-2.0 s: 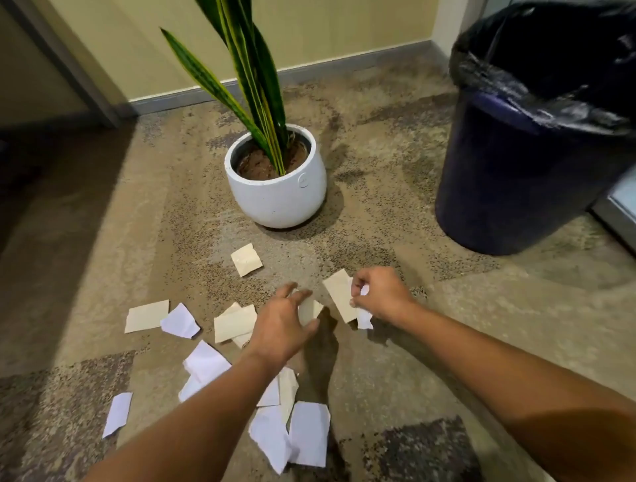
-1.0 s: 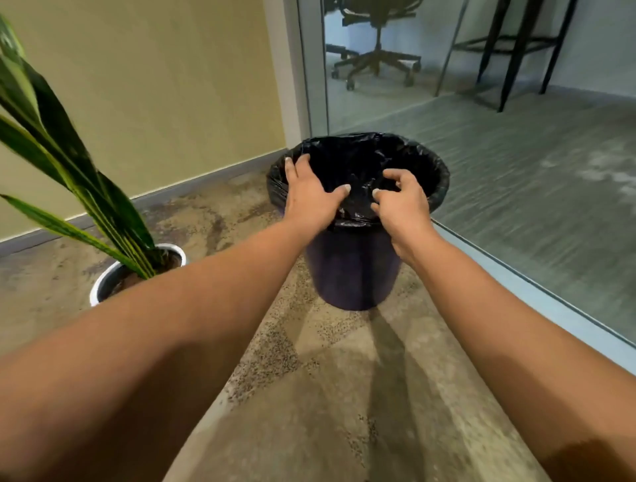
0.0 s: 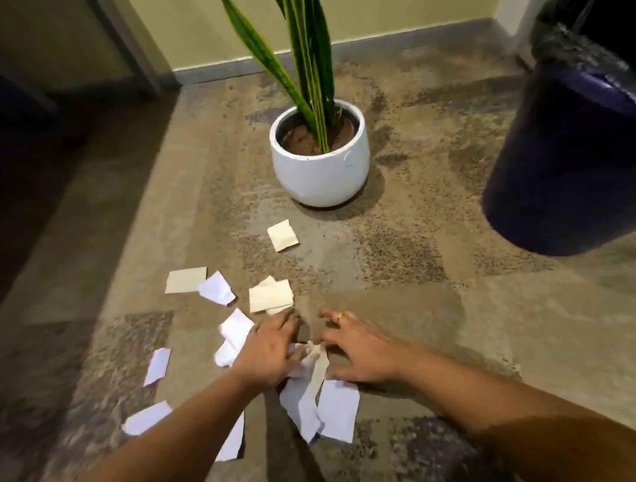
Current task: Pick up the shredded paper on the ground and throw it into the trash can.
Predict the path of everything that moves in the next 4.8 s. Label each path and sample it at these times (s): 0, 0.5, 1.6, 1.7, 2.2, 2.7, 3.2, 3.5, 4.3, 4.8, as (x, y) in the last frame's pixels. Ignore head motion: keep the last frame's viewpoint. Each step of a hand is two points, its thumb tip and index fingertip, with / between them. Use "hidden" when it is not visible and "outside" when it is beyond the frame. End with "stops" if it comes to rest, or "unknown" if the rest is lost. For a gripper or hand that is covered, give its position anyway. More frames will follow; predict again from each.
rectangular beige paper scrap: (186, 280) (186, 280) (186, 280) (186, 280) (186, 280) (186, 280) (186, 280) (186, 280) (209, 280) hidden
angular white paper scrap: (217, 289) (217, 289) (217, 289) (217, 289) (217, 289) (217, 289) (217, 289) (217, 289) (235, 288) hidden
narrow white paper scrap: (157, 366) (157, 366) (157, 366) (157, 366) (157, 366) (157, 365) (191, 342) (255, 303) (261, 305) hidden
narrow white paper scrap: (146, 418) (146, 418) (146, 418) (146, 418) (146, 418) (123, 430) (187, 380) (236, 340) (249, 336) hidden
stacked beige paper scraps: (271, 296) (271, 296) (271, 296) (271, 296) (271, 296) (271, 296) (271, 296) (284, 282) stops
overlapping white paper scraps: (235, 336) (238, 338) (244, 345) (244, 347) (278, 324) (273, 326) (273, 326) (292, 320) (336, 343) (336, 343)
wide white paper scrap: (232, 437) (228, 447) (209, 434) (217, 428) (254, 400) (285, 377) stops
bunch of white and beige paper scraps: (318, 396) (294, 380) (327, 308) (326, 301) (324, 294) (323, 299) (323, 300) (331, 303) (335, 301) (358, 299)
left hand: (311, 343)/(302, 308) (254, 362)/(234, 334) (264, 378)/(242, 352) (254, 381)/(231, 359) (296, 342)/(272, 316) (164, 365)/(130, 370) (239, 326)/(220, 311) (291, 311)/(284, 290) (252, 282)/(232, 264) (316, 254)/(300, 239)
right hand: (323, 371)/(312, 336) (311, 453)/(277, 422) (338, 393)/(330, 378) (336, 370)/(331, 358) (336, 331)/(333, 315) (337, 323)/(338, 312) (334, 314)/(338, 300) (339, 299)/(349, 288) (344, 295)/(350, 279) (356, 293)/(365, 276)

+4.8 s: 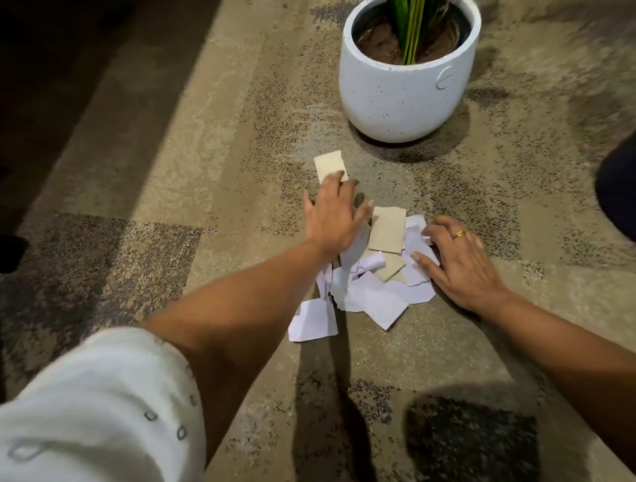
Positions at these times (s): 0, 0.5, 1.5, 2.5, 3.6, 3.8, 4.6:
square beige paper scrap: (330, 166) (347, 193) (360, 208) outside hidden hidden hidden
stacked beige paper scraps: (387, 231) (388, 229) (401, 227) hidden hidden hidden hidden
bunch of white and beige paper scraps: (416, 260) (416, 275) (420, 270) (420, 270) (420, 270) (420, 270) (389, 263)
left hand: (371, 197)/(354, 175) (366, 225)/(354, 199) (357, 250)/(354, 196) outside (468, 182)/(474, 179) (392, 264)/(381, 218) (372, 277)/(359, 237)
right hand: (411, 253)/(422, 234) (376, 248)/(387, 203) (430, 230)/(415, 225) unknown

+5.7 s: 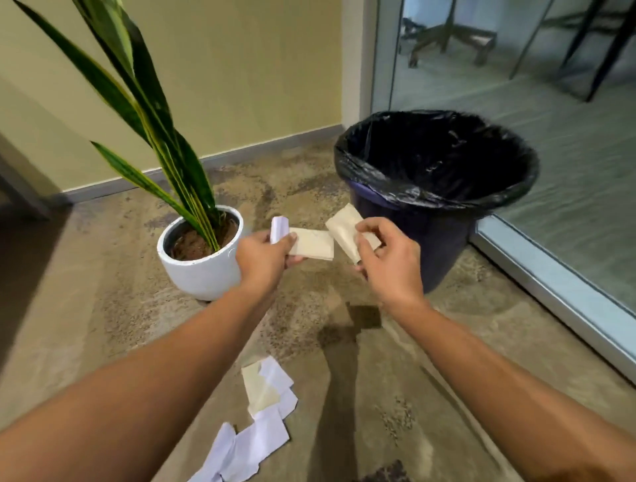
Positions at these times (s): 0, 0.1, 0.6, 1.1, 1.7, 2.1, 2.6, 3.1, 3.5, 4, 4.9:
overlapping white paper scraps: (257, 443) (257, 443) (257, 443) (257, 443) (250, 441) (255, 433) (267, 409) (312, 323) (417, 181) (440, 181) hidden
wide white paper scrap: outside outside outside outside (206, 474) (207, 461) (238, 436) (267, 310) (355, 168) (428, 151) hidden
bunch of white and beige paper scraps: (269, 388) (269, 388) (269, 388) (269, 388) (257, 379) (256, 379) (255, 385) (270, 393) stops
left hand: (292, 237)/(286, 242) (318, 189)/(307, 193) (400, 164)/(379, 154) (264, 350)/(260, 343) (253, 442)/(193, 440) (254, 445)/(238, 414) (220, 423)/(226, 415) (262, 307)/(251, 303) (350, 171)/(340, 170) (420, 139)/(396, 131) (267, 356)/(268, 349)
right hand: (358, 236)/(354, 229) (394, 200)/(392, 194) (423, 187)/(436, 166) (299, 336)/(295, 320) (275, 455)/(245, 377) (257, 439)/(238, 394) (275, 399)/(272, 399) (310, 316)/(302, 310) (416, 174)/(416, 164) (457, 161)/(468, 158) (302, 355)/(297, 352)

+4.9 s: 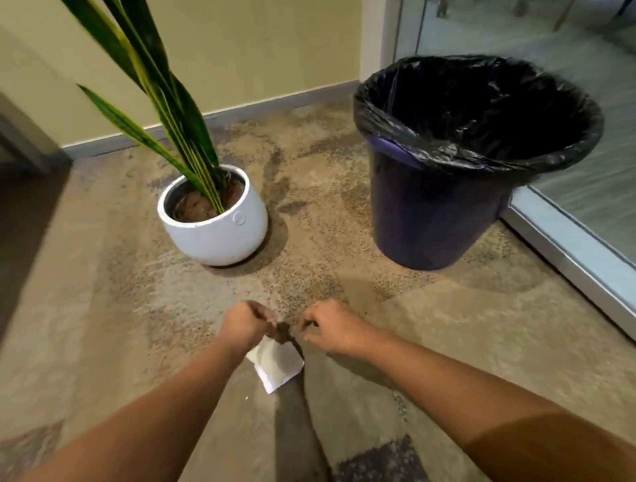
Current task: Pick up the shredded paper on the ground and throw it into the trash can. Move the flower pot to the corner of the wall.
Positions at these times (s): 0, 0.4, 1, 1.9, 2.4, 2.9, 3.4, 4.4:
bunch of white and beige paper scraps: (275, 364) (267, 363) (268, 362) (276, 358) (319, 271) (456, 115) (451, 144) (443, 189)
left hand: (269, 329)/(271, 323) (266, 379)/(233, 338) (248, 405)/(223, 343) (249, 409)/(223, 344) (295, 353)/(269, 309) (391, 178)/(373, 108) (414, 198)/(392, 128) (353, 187)/(322, 131)
right hand: (306, 330)/(300, 327) (275, 369)/(287, 336) (273, 360)/(269, 344) (273, 357)/(286, 337) (319, 273)/(327, 265) (464, 114)/(477, 109) (489, 104)/(515, 101) (416, 134)/(405, 143)

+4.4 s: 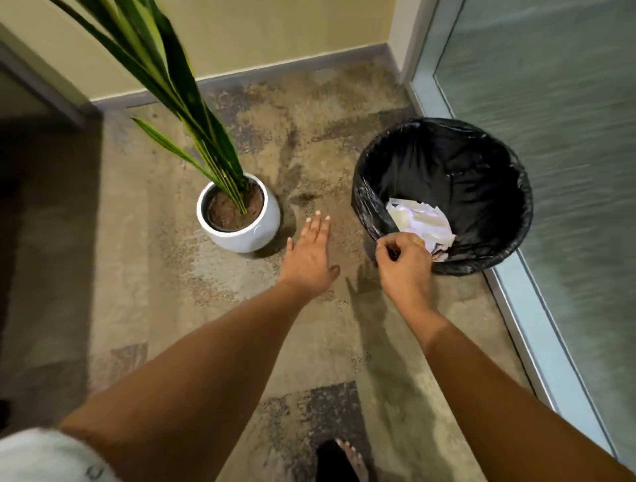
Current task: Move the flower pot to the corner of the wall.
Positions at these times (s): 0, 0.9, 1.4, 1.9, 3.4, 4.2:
white flower pot with snake plant: (238, 214) (238, 214) (238, 214) (256, 204) (369, 49) (368, 54)
left hand: (338, 263)/(324, 212) (193, 219)/(210, 202) (204, 224)/(209, 232) (230, 208)/(226, 208) (343, 39)/(347, 43) (351, 57)/(343, 32)
right hand: (384, 245)/(377, 245) (256, 216)/(247, 210) (262, 217)/(257, 220) (278, 199)/(276, 206) (391, 71)/(388, 58) (361, 62)/(393, 46)

